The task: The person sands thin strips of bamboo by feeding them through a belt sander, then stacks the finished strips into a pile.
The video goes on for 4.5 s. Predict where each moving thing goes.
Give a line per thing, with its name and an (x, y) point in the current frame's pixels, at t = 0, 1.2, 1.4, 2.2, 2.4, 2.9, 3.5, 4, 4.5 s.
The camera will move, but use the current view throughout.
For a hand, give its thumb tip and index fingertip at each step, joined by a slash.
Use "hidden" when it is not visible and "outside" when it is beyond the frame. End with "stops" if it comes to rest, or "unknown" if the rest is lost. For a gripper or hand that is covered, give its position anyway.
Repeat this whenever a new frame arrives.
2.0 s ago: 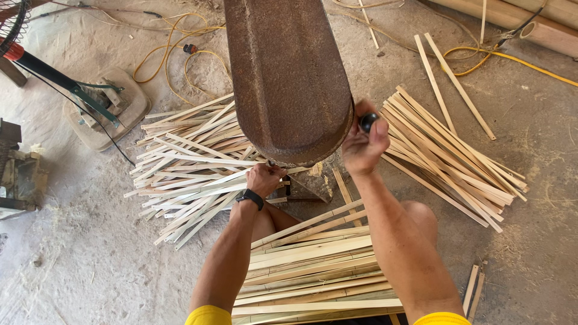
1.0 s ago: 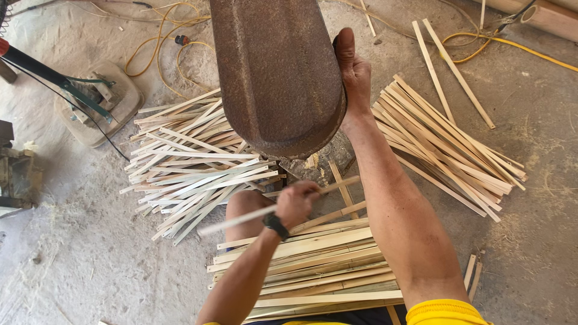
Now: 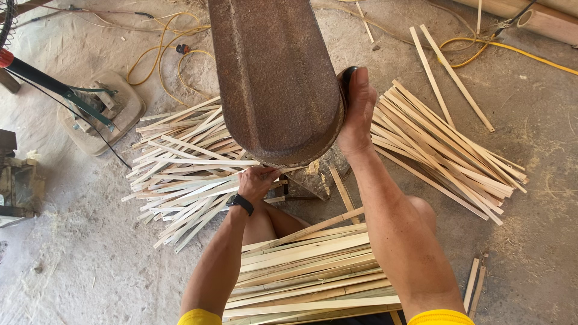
black lever knob: (350, 78) (360, 122) (360, 123) (341, 55) (341, 55) (343, 57) (342, 56) (341, 63) (355, 92)
thin bamboo strip: (303, 232) (303, 232) (303, 232) (294, 233) (297, 234) (280, 209) (216, 184) (214, 186) (222, 185)
left hand: (279, 173)/(275, 171) (279, 173)/(276, 171) (279, 174)/(276, 171) (324, 218)/(322, 211) (320, 208)/(321, 209) (301, 203)/(308, 198) (260, 178)/(258, 174) (263, 179)/(261, 176) (277, 173)/(273, 173)
right hand: (363, 80)/(338, 102) (372, 125)/(348, 116) (367, 122)/(345, 123) (351, 55)/(325, 84) (352, 56)/(326, 85) (353, 56)/(327, 88) (351, 58)/(326, 87) (352, 65)/(329, 95) (364, 99)/(339, 106)

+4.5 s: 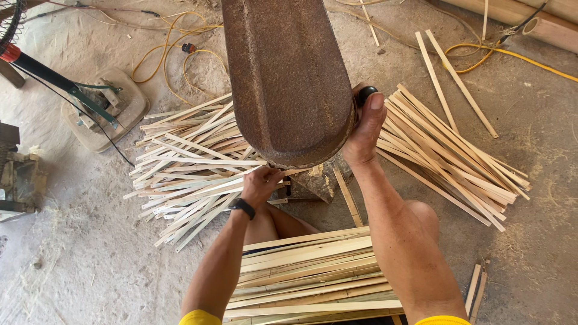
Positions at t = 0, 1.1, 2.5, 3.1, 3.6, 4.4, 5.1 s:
black lever knob: (367, 96) (359, 83) hidden hidden hidden hidden (350, 51)
thin bamboo strip: hidden hidden hidden hidden hidden (287, 207) (210, 183)
loose pile of pale bamboo strips: (194, 166) (194, 166) (194, 154) stops
bundle of yellowish bamboo strips: (309, 274) (309, 274) (309, 274) (316, 281) (315, 254) (310, 256) (310, 256)
left hand: (282, 174)/(278, 174) (291, 173)/(280, 175) (216, 152)/(215, 156) (327, 312)/(321, 237) (314, 236)/(301, 196) (308, 201)/(305, 198) (268, 179)/(268, 173)
right hand: (377, 103)/(349, 109) (371, 83)/(353, 101) (356, 47)/(328, 67) (368, 49)/(339, 76) (360, 54)/(331, 75) stops

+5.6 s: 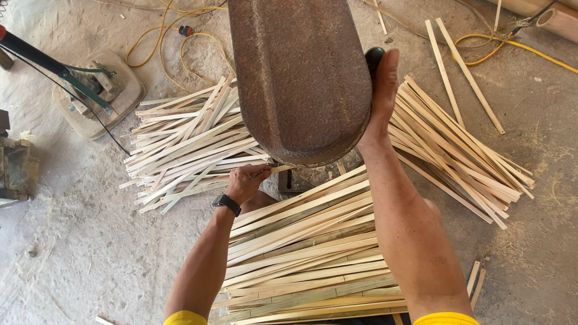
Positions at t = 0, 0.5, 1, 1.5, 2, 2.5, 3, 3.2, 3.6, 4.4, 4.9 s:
black lever knob: (375, 59) (378, 94) (382, 113) (363, 52) (360, 44) (358, 47) (359, 45) (363, 44) (380, 87) (384, 124) (363, 48)
thin bamboo strip: (208, 182) (216, 186) (221, 186) (219, 187) (209, 193) stops
thin bamboo strip: hidden hidden hidden hidden (283, 207) (269, 205) (218, 186) stops
left hand: (268, 174)/(269, 168) (286, 164)/(278, 163) (290, 166)/(281, 168) (289, 167)/(280, 169) (318, 185)/(315, 182) (298, 185)/(301, 181) (281, 169)/(279, 164) (281, 170)/(280, 164) (282, 170)/(281, 165) (286, 164)/(276, 167) (285, 165)/(280, 167)
right hand: (398, 63)/(363, 84) (399, 93)/(372, 93) (392, 116)/(377, 123) (383, 47)/(357, 82) (373, 45)/(343, 79) (373, 45)/(340, 78) (374, 44)/(343, 81) (375, 49)/(339, 80) (395, 87)/(365, 95) (406, 117)/(373, 130) (378, 34)/(361, 80)

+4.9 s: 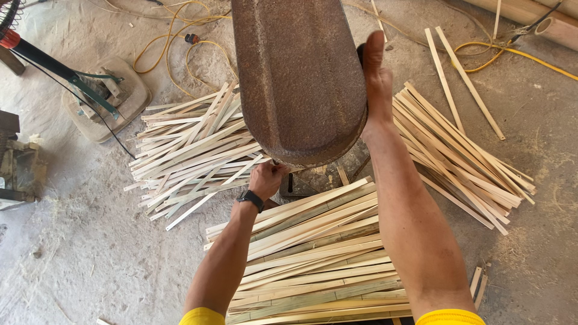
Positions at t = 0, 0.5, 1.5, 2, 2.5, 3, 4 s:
black lever knob: (362, 54) (357, 51) (359, 54) (371, 77) (383, 115) (366, 59) (355, 51)
thin bamboo strip: (223, 186) (210, 186) hidden hidden hidden hidden hidden
left hand: (287, 168)/(283, 170) (300, 186)/(299, 180) (288, 171)/(282, 173) (289, 172)/(284, 173) (289, 171)/(284, 171) (290, 171)/(287, 171) (278, 185)/(279, 180)
right hand: (377, 41)/(361, 85) (368, 49)/(344, 83) (372, 52)/(341, 81) (390, 79)/(361, 101) (397, 113)/(370, 128) (382, 55)/(357, 88) (368, 51)/(338, 82)

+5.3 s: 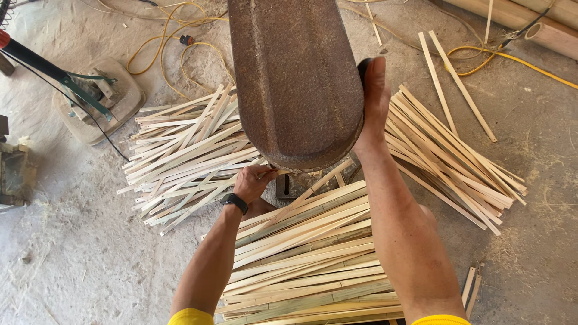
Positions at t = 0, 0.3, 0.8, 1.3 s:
black lever knob: (365, 70) (370, 78) (376, 109) (378, 128)
right hand: (382, 66)/(351, 93) (388, 84)/(355, 99) (389, 110)/(364, 105) (391, 131)/(366, 119)

